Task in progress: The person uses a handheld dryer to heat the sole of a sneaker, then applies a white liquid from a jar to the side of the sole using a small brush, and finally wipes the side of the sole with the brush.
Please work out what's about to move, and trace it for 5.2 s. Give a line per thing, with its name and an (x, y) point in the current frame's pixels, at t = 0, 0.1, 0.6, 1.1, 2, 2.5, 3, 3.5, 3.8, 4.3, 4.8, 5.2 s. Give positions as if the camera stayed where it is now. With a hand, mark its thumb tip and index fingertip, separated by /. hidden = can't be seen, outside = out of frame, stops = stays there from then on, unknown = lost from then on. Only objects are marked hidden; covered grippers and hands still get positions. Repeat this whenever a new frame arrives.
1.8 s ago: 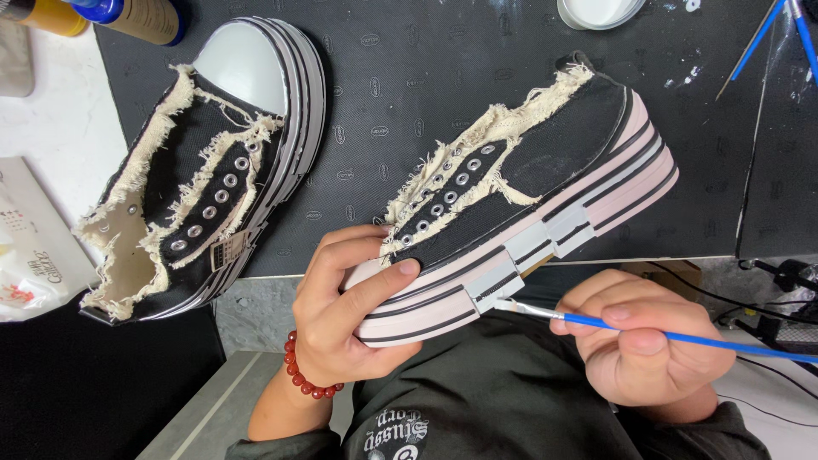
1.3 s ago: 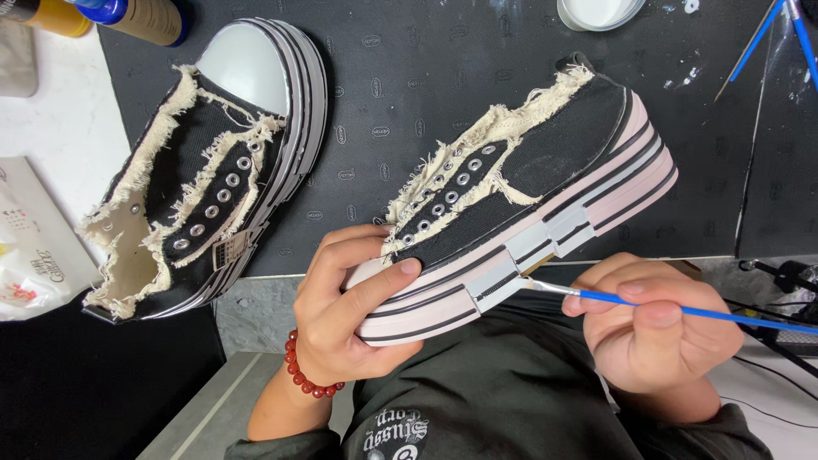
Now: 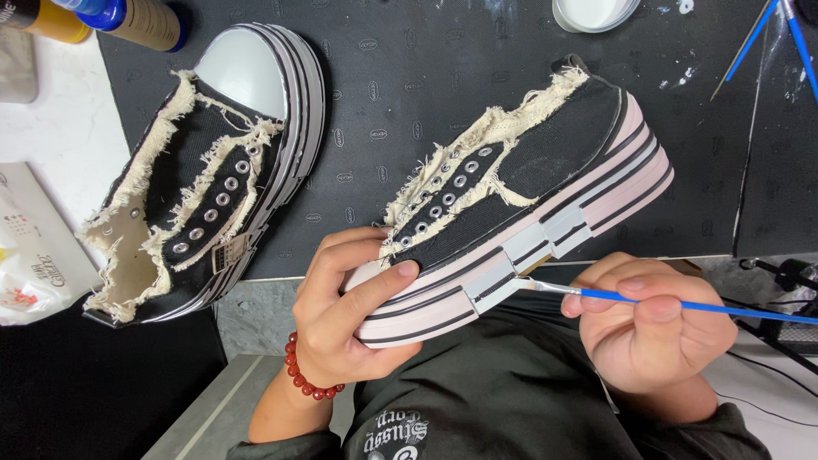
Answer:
small flat brush with blue handle: (665, 303) (667, 304) (661, 304) (666, 298) (671, 290) (673, 322) (670, 358) (667, 375) (652, 382) (671, 352) (697, 338) (707, 333)
left hand: (426, 324)/(411, 264) (426, 324)/(410, 263) (424, 322)/(408, 262) (424, 321)/(410, 263) (424, 319)/(411, 262) (424, 319)/(411, 262) (424, 322)/(409, 262) (420, 314)/(410, 262) (421, 316)/(409, 262) (422, 319)/(409, 263) (418, 315)/(409, 262) (413, 309)/(401, 253)
right hand: (668, 303)/(632, 286) (672, 303)/(634, 285) (659, 304)/(622, 290) (671, 296)/(633, 282) (676, 288)/(639, 276) (682, 321)/(656, 295) (656, 353)/(645, 315) (647, 357)/(643, 324) (634, 366)/(634, 331) (662, 349)/(644, 311) (710, 347)/(678, 300) (704, 333)/(683, 298)

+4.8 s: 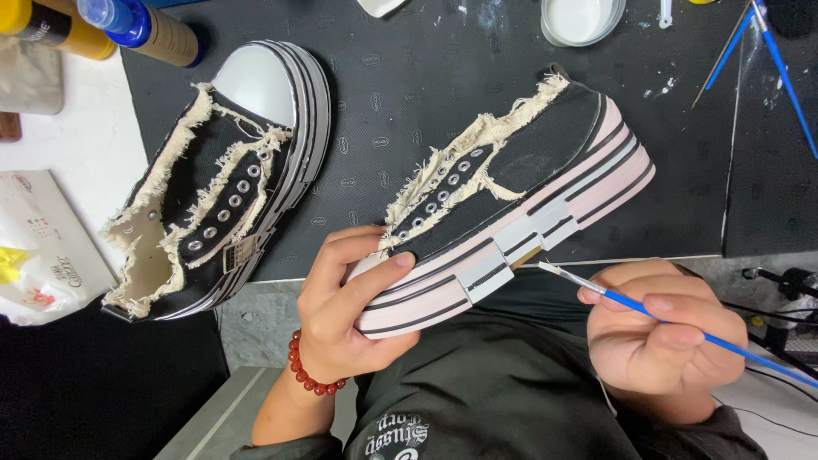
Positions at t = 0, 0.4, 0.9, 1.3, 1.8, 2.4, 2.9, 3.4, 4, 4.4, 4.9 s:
small flat brush with blue handle: (680, 326) (690, 322) (677, 303) (662, 294) (662, 320) (585, 361) (578, 357) (722, 242) (576, 373) (563, 365) (566, 363)
right hand: (691, 332)/(663, 291) (686, 320)/(667, 290) (690, 308)/(660, 282) (669, 298)/(630, 283) (656, 322)/(634, 297) (578, 350)/(584, 336) (572, 352)/(575, 334) (716, 307)/(736, 270) (563, 381)/(582, 348) (545, 375)/(566, 337) (545, 373)/(564, 334)

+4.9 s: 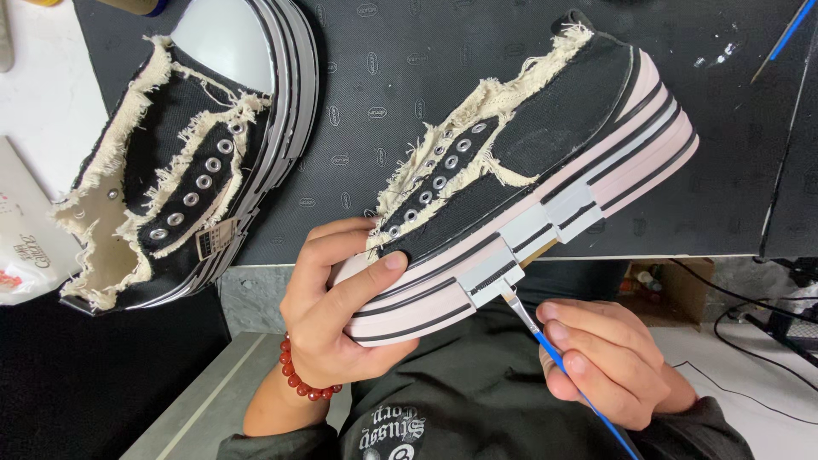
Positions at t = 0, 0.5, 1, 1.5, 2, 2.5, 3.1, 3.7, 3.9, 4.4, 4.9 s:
small flat brush with blue handle: (575, 377) (580, 374) (583, 377) (589, 376) (576, 381) (580, 379) (597, 367) (566, 385) (568, 384) (573, 381) (590, 375)
right hand: (552, 386)/(575, 345) (560, 378)/(585, 342) (563, 377)/(588, 345) (568, 373)/(591, 343) (559, 388)/(579, 348) (558, 381)/(579, 342) (580, 365)/(605, 345) (546, 401)/(563, 352) (546, 402)/(563, 351) (549, 390)/(566, 344) (568, 373)/(587, 338)

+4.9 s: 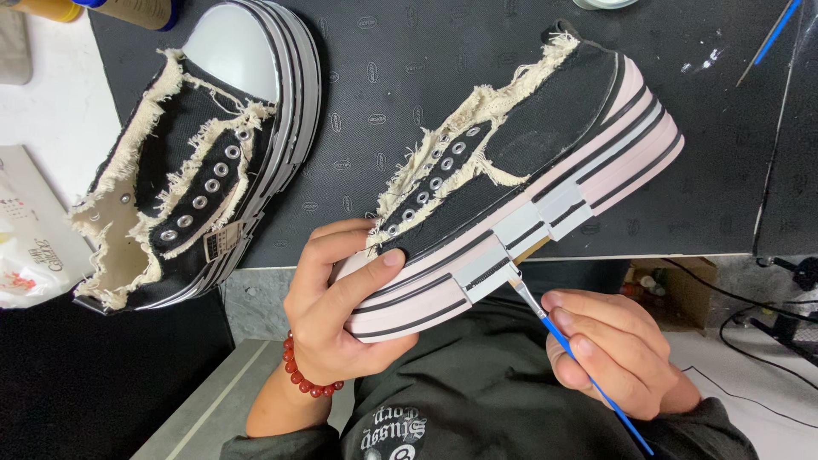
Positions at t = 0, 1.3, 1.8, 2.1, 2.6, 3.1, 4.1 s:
small flat brush with blue handle: (583, 367) (565, 374) (559, 373) (567, 369) (735, 323) outside outside
right hand: (562, 364)/(580, 331) (557, 392)/(569, 345) (547, 389)/(561, 345) (555, 378)/(573, 342) (737, 319)/(726, 290) outside outside

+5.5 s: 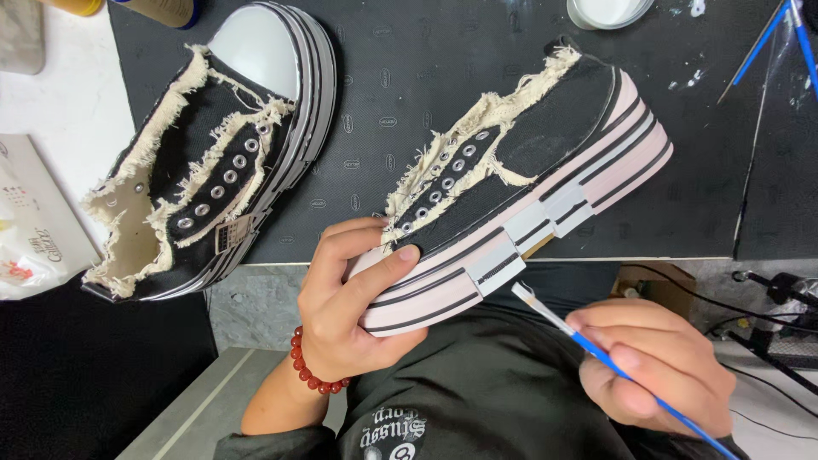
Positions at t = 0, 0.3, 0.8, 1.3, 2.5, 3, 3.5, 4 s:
small flat brush with blue handle: (626, 374) (586, 370) (582, 369) (587, 364) (592, 365) (601, 361) (607, 359) (590, 367)
right hand: (641, 390)/(634, 340) (582, 371)/(590, 340) (566, 370)/(583, 341) (589, 376)/(600, 342) (589, 366)/(602, 342) (592, 357)/(607, 335) (596, 341)/(610, 327) (581, 361)/(590, 335)

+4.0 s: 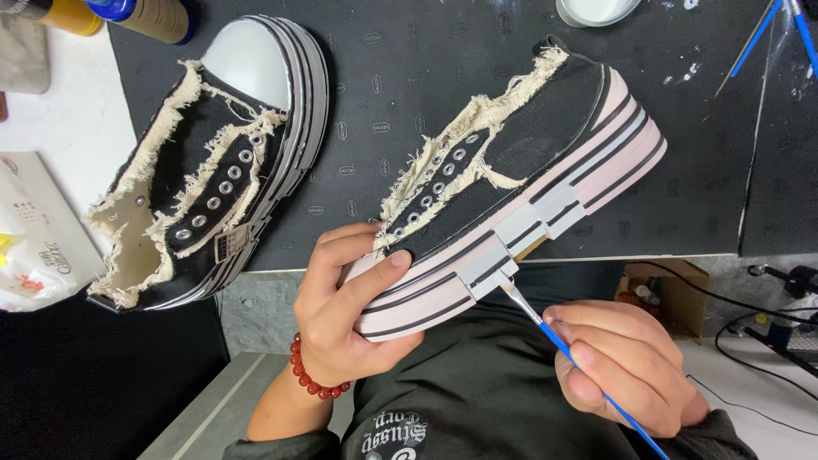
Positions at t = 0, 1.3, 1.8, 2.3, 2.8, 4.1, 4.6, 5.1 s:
small flat brush with blue handle: (585, 371) (590, 366) (600, 368) (588, 369) (592, 367) (578, 369) (592, 360) (616, 359)
right hand: (575, 365)/(585, 338) (583, 356)/(594, 339) (587, 361)/(603, 340) (572, 364)/(585, 339) (575, 358)/(592, 343) (568, 359)/(582, 349) (583, 359)/(597, 341) (605, 359)/(619, 335)

